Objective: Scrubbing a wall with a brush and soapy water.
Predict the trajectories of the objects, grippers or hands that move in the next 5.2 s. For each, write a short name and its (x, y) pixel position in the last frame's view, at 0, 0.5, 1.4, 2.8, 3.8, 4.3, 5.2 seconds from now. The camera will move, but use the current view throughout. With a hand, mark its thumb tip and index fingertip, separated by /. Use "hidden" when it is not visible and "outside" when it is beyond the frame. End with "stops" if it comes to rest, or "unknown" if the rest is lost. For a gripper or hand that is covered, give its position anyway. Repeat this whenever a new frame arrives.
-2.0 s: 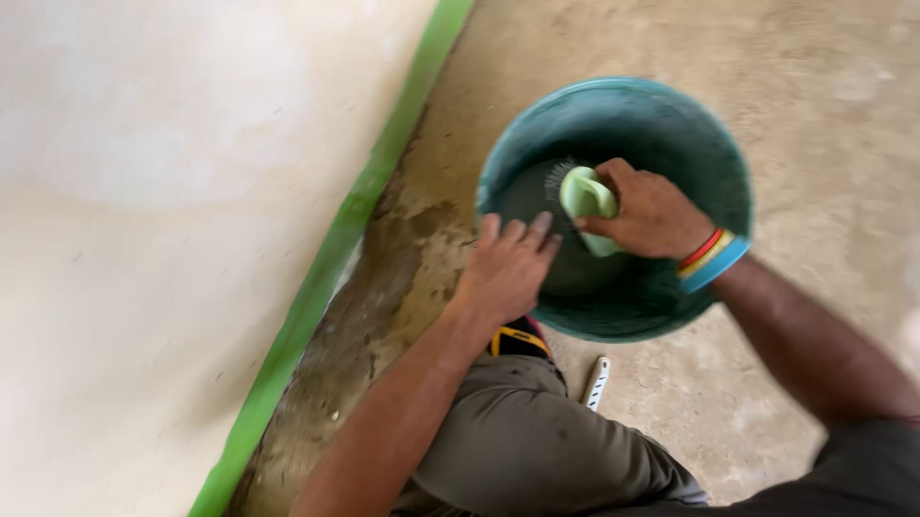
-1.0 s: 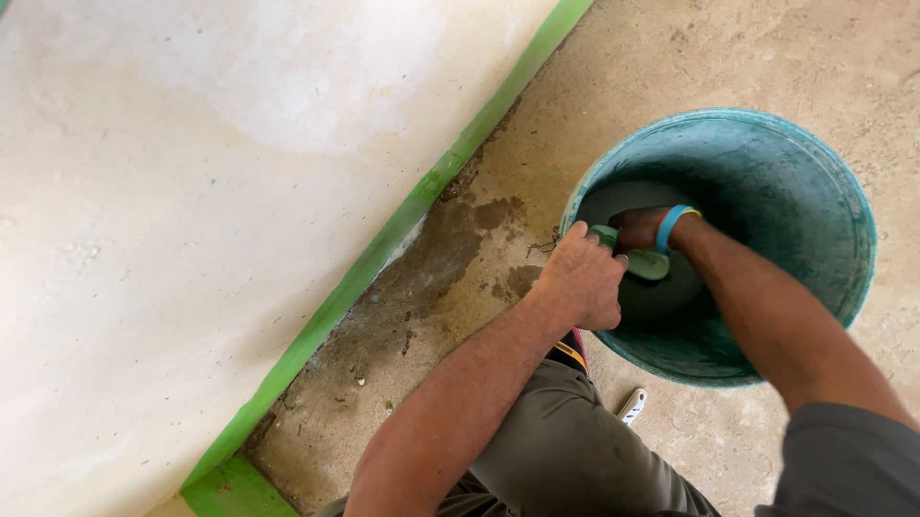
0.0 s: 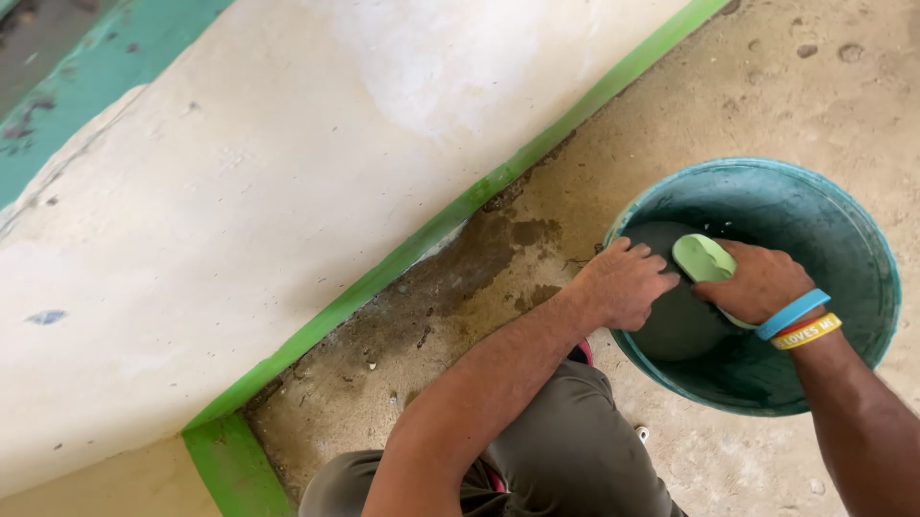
light green scrub brush with dark bristles: (710, 269) (473, 133) (259, 35) (212, 87) (208, 92) outside (283, 33)
left hand: (640, 310)/(666, 284) (394, 167)/(383, 141) (210, 159)/(138, 119) (203, 147)/(153, 107) (216, 123)/(107, 84) (228, 141)/(156, 82) (238, 142)/(164, 81)
right hand: (695, 285)/(707, 242) (453, 169)/(485, 58) (251, 82)/(226, 2) (258, 92)/(201, 1) (241, 121)/(163, 51) (262, 49)/outside (297, 69)/outside

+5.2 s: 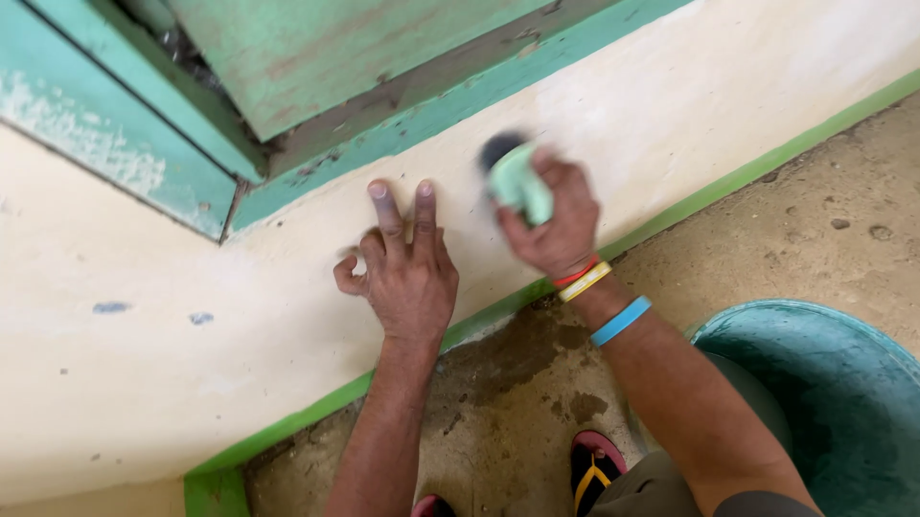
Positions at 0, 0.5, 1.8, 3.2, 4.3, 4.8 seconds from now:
light green scrub brush with dark bristles: (516, 175) (492, 204) (536, 189) (470, 183) (488, 164) (512, 167)
left hand: (427, 231)/(420, 185) (424, 231)/(422, 187) (439, 228)/(437, 181) (427, 229)/(423, 185) (421, 238)/(424, 188) (447, 249)/(445, 206)
right hand: (503, 195)/(538, 147) (482, 226)/(510, 179) (519, 204)/(561, 160) (458, 212)/(486, 151) (470, 191)/(500, 128) (498, 192)/(531, 143)

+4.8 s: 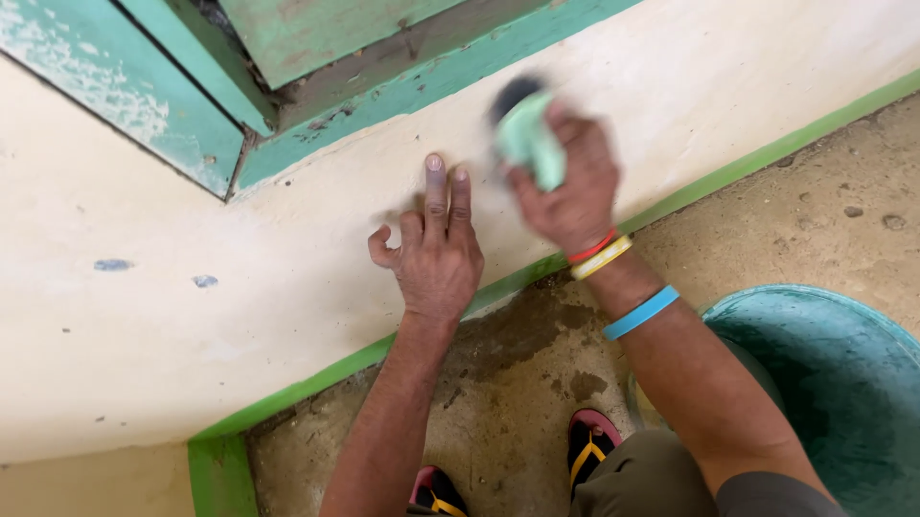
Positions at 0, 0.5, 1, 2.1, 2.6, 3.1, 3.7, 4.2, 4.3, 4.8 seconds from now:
light green scrub brush with dark bristles: (528, 131) (563, 171) (493, 223) (540, 202) (506, 222) (545, 204) (534, 211) (541, 210) (493, 237) (510, 231)
left hand: (453, 217)/(454, 171) (441, 220)/(455, 180) (438, 225)/(451, 177) (443, 217)/(453, 173) (441, 217)/(452, 172) (438, 220)/(456, 174) (434, 222)/(453, 177) (431, 220)/(451, 179) (439, 222)/(442, 187) (429, 225)/(451, 182)
right hand: (510, 158)/(550, 104) (539, 183)/(568, 149) (479, 238)/(484, 206) (520, 213)/(556, 179) (492, 238)/(514, 208) (519, 218)/(542, 190) (520, 225)/(541, 195) (530, 216)/(563, 192) (494, 245)/(511, 214) (490, 256)/(500, 229)

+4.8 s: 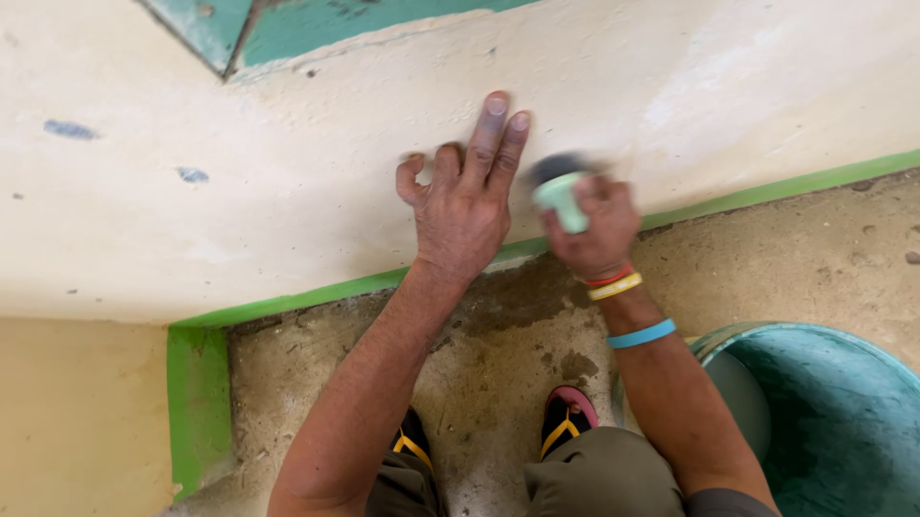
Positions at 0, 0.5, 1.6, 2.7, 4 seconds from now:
light green scrub brush with dark bristles: (563, 191) (610, 176) (617, 166) (570, 163) (585, 188)
left hand: (476, 162)/(517, 114) (483, 156)/(527, 109) (493, 152)/(537, 107) (497, 160)/(522, 115) (485, 167)/(524, 119)
right hand: (532, 214)/(554, 186) (582, 183)/(647, 157) (596, 172)/(665, 145) (536, 180)/(597, 144) (557, 201)/(596, 175)

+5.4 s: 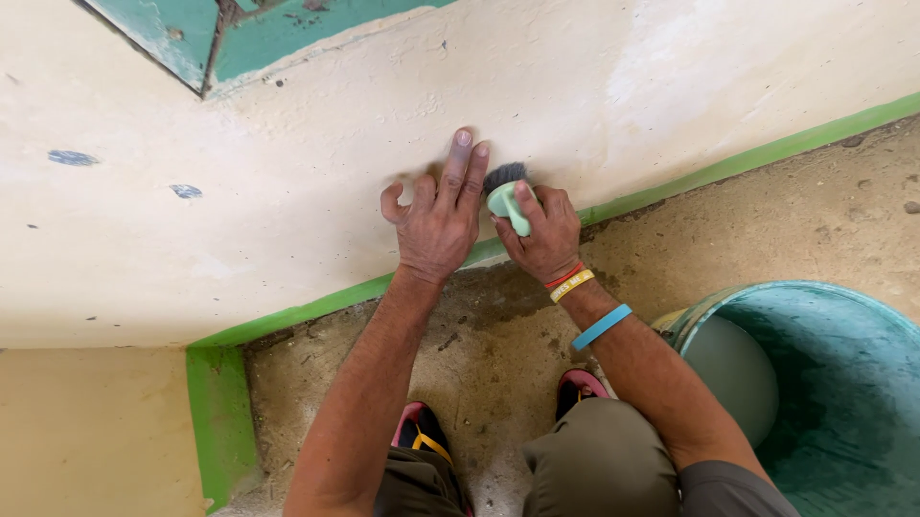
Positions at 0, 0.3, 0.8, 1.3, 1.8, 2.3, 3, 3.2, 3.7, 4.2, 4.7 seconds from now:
light green scrub brush with dark bristles: (509, 197) (522, 191) (543, 163) (491, 197) (510, 173) (532, 122) (500, 163) (532, 102) (514, 108) (473, 142) (568, 80)
left hand: (461, 180)/(475, 145) (452, 184)/(471, 150) (452, 190)/(460, 153) (430, 194)/(446, 160) (428, 199)/(444, 165) (429, 200)/(443, 161) (434, 196)/(450, 167) (428, 198)/(446, 159) (434, 202)/(445, 159) (433, 198)/(447, 167) (431, 203)/(451, 165)
right hand: (506, 206)/(539, 169) (515, 202)/(542, 172) (513, 189)/(547, 158) (490, 206)/(506, 175) (486, 190)/(517, 145) (511, 145)/(571, 95) (482, 178)/(517, 132) (498, 132)/(565, 78) (480, 136)/(552, 71) (465, 173)/(481, 120) (526, 127)/(570, 61)

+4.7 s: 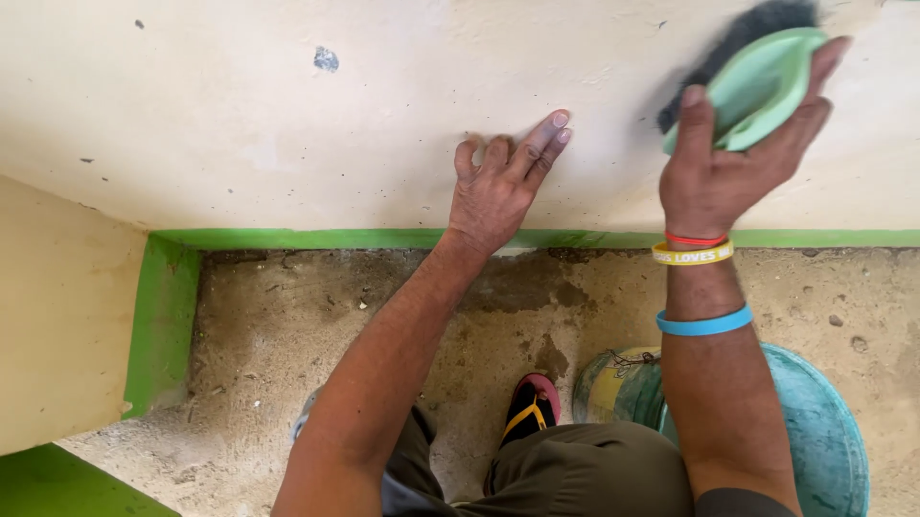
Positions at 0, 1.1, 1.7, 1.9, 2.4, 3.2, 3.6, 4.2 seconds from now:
light green scrub brush with dark bristles: (746, 86) (750, 101) (627, 167) (675, 141) (598, 177) (606, 184) (606, 187) (673, 153)
left hand: (519, 165)/(562, 133) (543, 185)/(566, 133) (528, 199)/(554, 168) (525, 202)/(560, 168) (522, 207)/(543, 178) (523, 209)/(550, 169) (531, 209)/(557, 170) (537, 206)/(564, 167)
right hand: (672, 118)/(763, 67) (706, 118)/(823, 71) (593, 177)/(634, 151) (647, 159)/(717, 127) (582, 181)/(631, 151) (586, 196)/(623, 165) (590, 204)/(615, 170) (649, 157)/(732, 131)

